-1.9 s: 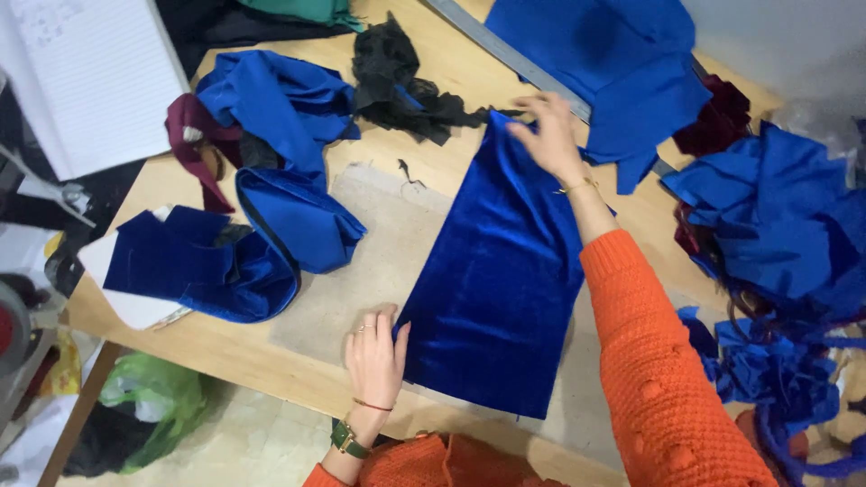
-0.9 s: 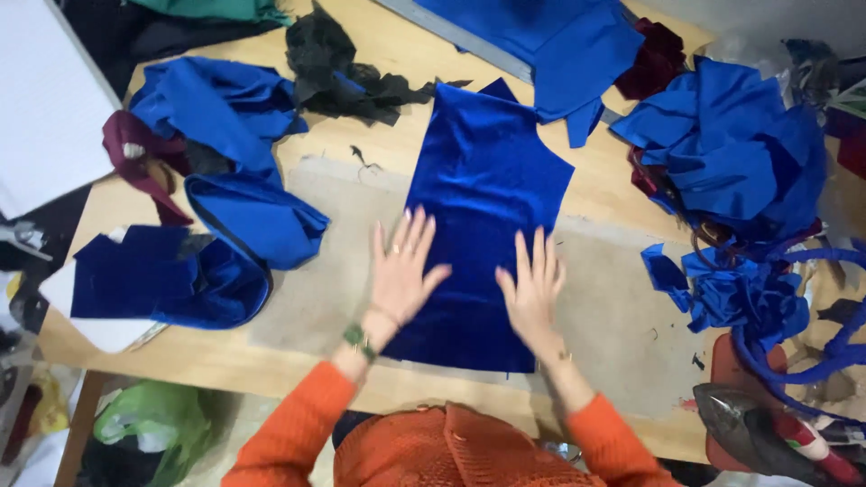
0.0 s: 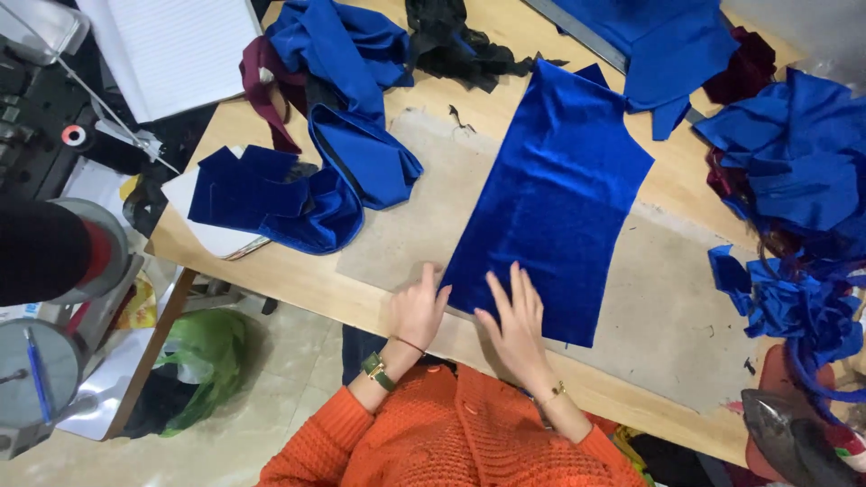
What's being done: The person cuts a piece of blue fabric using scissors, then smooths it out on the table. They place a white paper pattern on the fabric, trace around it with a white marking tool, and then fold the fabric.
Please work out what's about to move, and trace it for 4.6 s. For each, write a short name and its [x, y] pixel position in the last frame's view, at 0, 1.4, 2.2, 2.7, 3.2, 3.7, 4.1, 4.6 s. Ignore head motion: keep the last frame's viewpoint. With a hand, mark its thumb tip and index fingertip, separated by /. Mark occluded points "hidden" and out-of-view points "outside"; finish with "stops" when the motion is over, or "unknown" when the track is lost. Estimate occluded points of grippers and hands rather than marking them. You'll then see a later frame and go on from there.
white paper pocket pattern: [206, 223] [206, 223] [216, 222] [227, 212] [218, 220] [221, 224] [299, 239] [485, 283]
long crumpled blue fabric: [345, 122] [345, 122] [345, 122] [345, 108] [355, 98] stops
small dark blue velvet piece: [237, 189] [237, 189] [237, 189] [259, 171] [269, 153] [275, 142] stops
left hand: [451, 290]/[437, 271] [454, 271]/[448, 232] [224, 234]/[193, 245] [209, 228]/[203, 243] [186, 249]/[194, 257] [184, 257]/[190, 261] [262, 282]/[267, 282] [448, 301]/[439, 279]
right hand: [479, 311]/[490, 274] [575, 252]/[597, 231] [357, 278]/[350, 245] [311, 203]/[287, 178] [320, 180]/[302, 154] [325, 173]/[310, 145] [341, 231]/[338, 192] [515, 282]/[510, 287]

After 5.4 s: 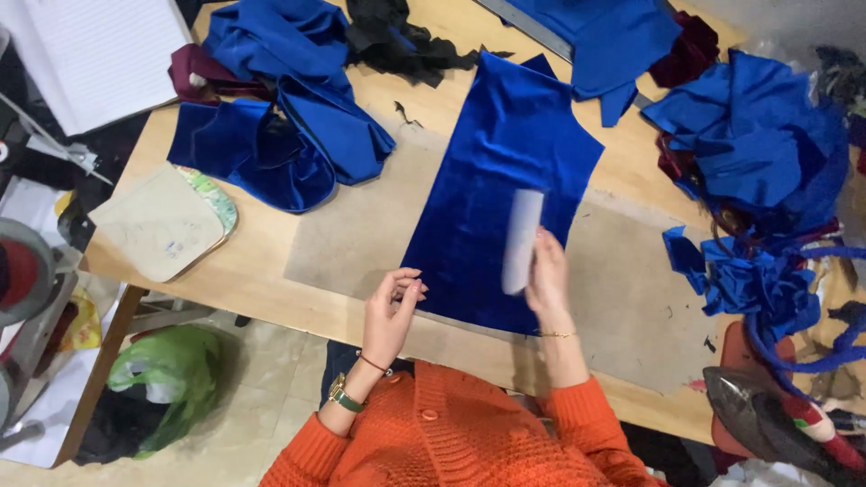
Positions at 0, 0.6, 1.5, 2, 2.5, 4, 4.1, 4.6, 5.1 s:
white paper pocket pattern: [522, 241] [498, 231] [495, 239] stops
left hand: [416, 283]/[418, 275] [441, 282]/[445, 278] [427, 278]/[427, 273] [400, 296]/[406, 284] [401, 284]/[400, 282] [401, 289]/[402, 286] [403, 287]/[402, 284] [401, 279]/[397, 279] [401, 279]/[400, 268]
right hand: [543, 237]/[527, 234] [532, 233]/[532, 234] [523, 248]/[539, 231] [546, 342]/[548, 325] [548, 323]/[550, 322] [546, 320]/[548, 313] [547, 324]/[548, 315] [545, 319]/[551, 318] [544, 316]/[551, 321]

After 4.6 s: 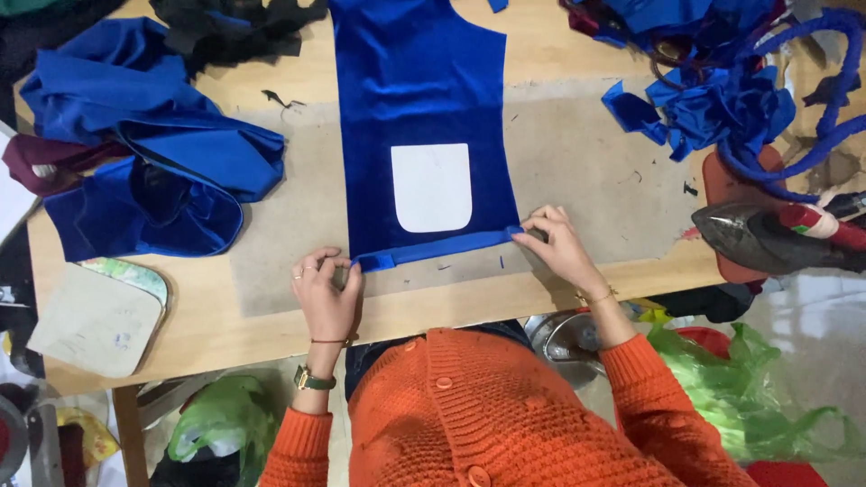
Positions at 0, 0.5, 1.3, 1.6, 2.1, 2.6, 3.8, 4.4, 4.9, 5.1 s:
left hand: [356, 266]/[350, 268] [356, 266]/[348, 257] [398, 293]/[387, 267] [407, 293]/[392, 264] stops
right hand: [514, 239]/[520, 236] [511, 238]/[520, 239] [516, 241]/[520, 225] [518, 244]/[511, 233] [509, 223]/[500, 212] [445, 225]/[433, 177] [463, 158]/[469, 143] [438, 236]/[433, 215] [437, 229]/[433, 216] [439, 221]/[435, 209]

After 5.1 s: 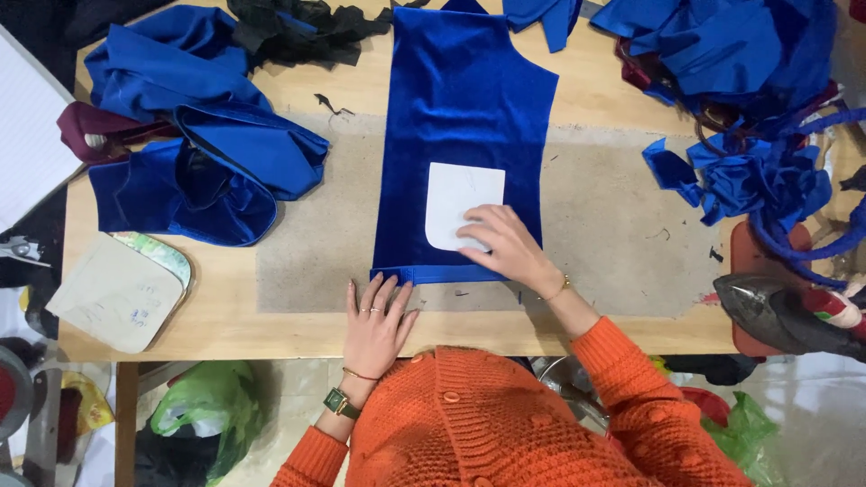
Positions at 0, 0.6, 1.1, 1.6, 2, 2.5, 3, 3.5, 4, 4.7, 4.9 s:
left hand: [418, 312]/[413, 284] [418, 310]/[412, 283] [417, 314]/[409, 283] [416, 316]/[407, 282] [412, 317]/[406, 283] [403, 306]/[398, 277] [399, 297]/[402, 266] [388, 301]/[389, 289] [383, 295]/[384, 281] [372, 289]/[376, 284] [368, 291]/[372, 289]
right hand: [464, 247]/[461, 234] [531, 262]/[526, 254] [450, 320]/[455, 281] [465, 316]/[473, 280] [517, 305]/[528, 274] [531, 302]/[539, 274] [524, 297]/[538, 266] [538, 289]/[536, 278] [537, 288]/[535, 273] [542, 285]/[539, 271] [543, 278]/[538, 266]

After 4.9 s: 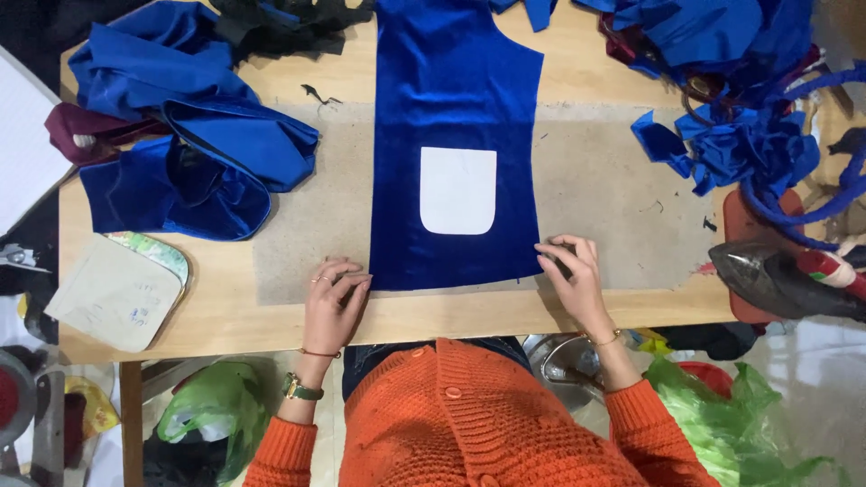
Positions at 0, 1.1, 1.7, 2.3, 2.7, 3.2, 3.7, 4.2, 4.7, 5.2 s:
left hand: [367, 281]/[370, 278] [454, 266]/[431, 221] [453, 265]/[430, 221] [455, 266]/[431, 220] [455, 267]/[431, 221] [457, 263]/[428, 218] [454, 252]/[423, 214] [452, 256]/[421, 218] [313, 313]/[303, 294] [446, 289]/[445, 268]
right hand: [540, 258]/[534, 247] [519, 227]/[511, 207] [514, 229]/[506, 210] [513, 229]/[506, 211] [511, 230]/[506, 211] [513, 229]/[508, 211] [513, 229]/[508, 211] [516, 231]/[514, 211] [453, 220]/[449, 202] [483, 246]/[475, 229]

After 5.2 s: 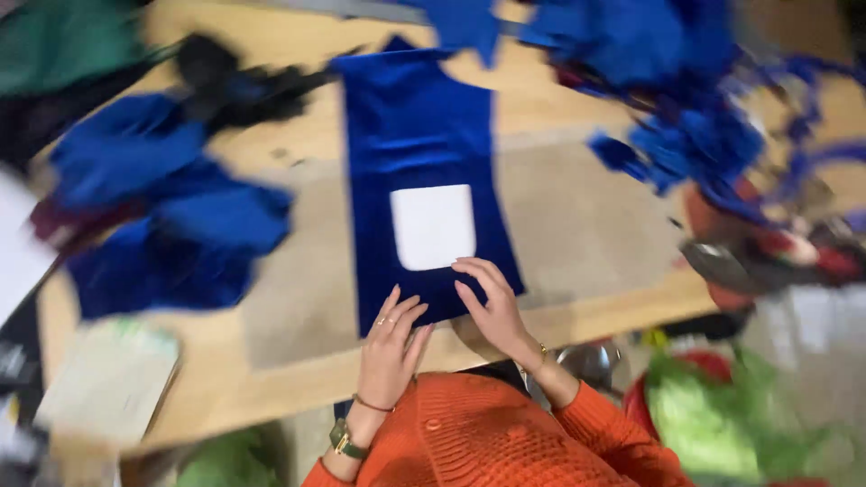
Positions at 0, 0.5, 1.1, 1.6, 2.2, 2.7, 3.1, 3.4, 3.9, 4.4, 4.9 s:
long crumpled blue fabric: [183, 196] [183, 196] [183, 196] [183, 196] [183, 196] [183, 196] [170, 195] [197, 205] [273, 304] [256, 181] [123, 130]
bunch of small blue scraps: [704, 146] [704, 146] [744, 163] [796, 120] [707, 147] hidden hidden hidden hidden hidden hidden
white tailor's chalk: hidden hidden hidden hidden hidden hidden hidden hidden hidden [186, 250] [212, 238]
left hand: [428, 327]/[426, 307] [525, 322]/[531, 306] [585, 292]/[587, 285] [583, 286]/[584, 278] [418, 269]/[402, 247] [223, 226]/[178, 197] [207, 301]/[187, 277] [251, 273]/[170, 253] [233, 310]/[224, 278] [197, 291]/[185, 269] [271, 307]/[262, 294]
right hand: [461, 283]/[453, 267] [608, 267]/[613, 247] [673, 154]/[676, 146] outside [538, 143]/[542, 118] [314, 210]/[296, 149] [183, 174]/[142, 116] [181, 168]/[178, 143] [287, 316]/[277, 302] [239, 174]/[227, 147] [237, 253]/[239, 226]

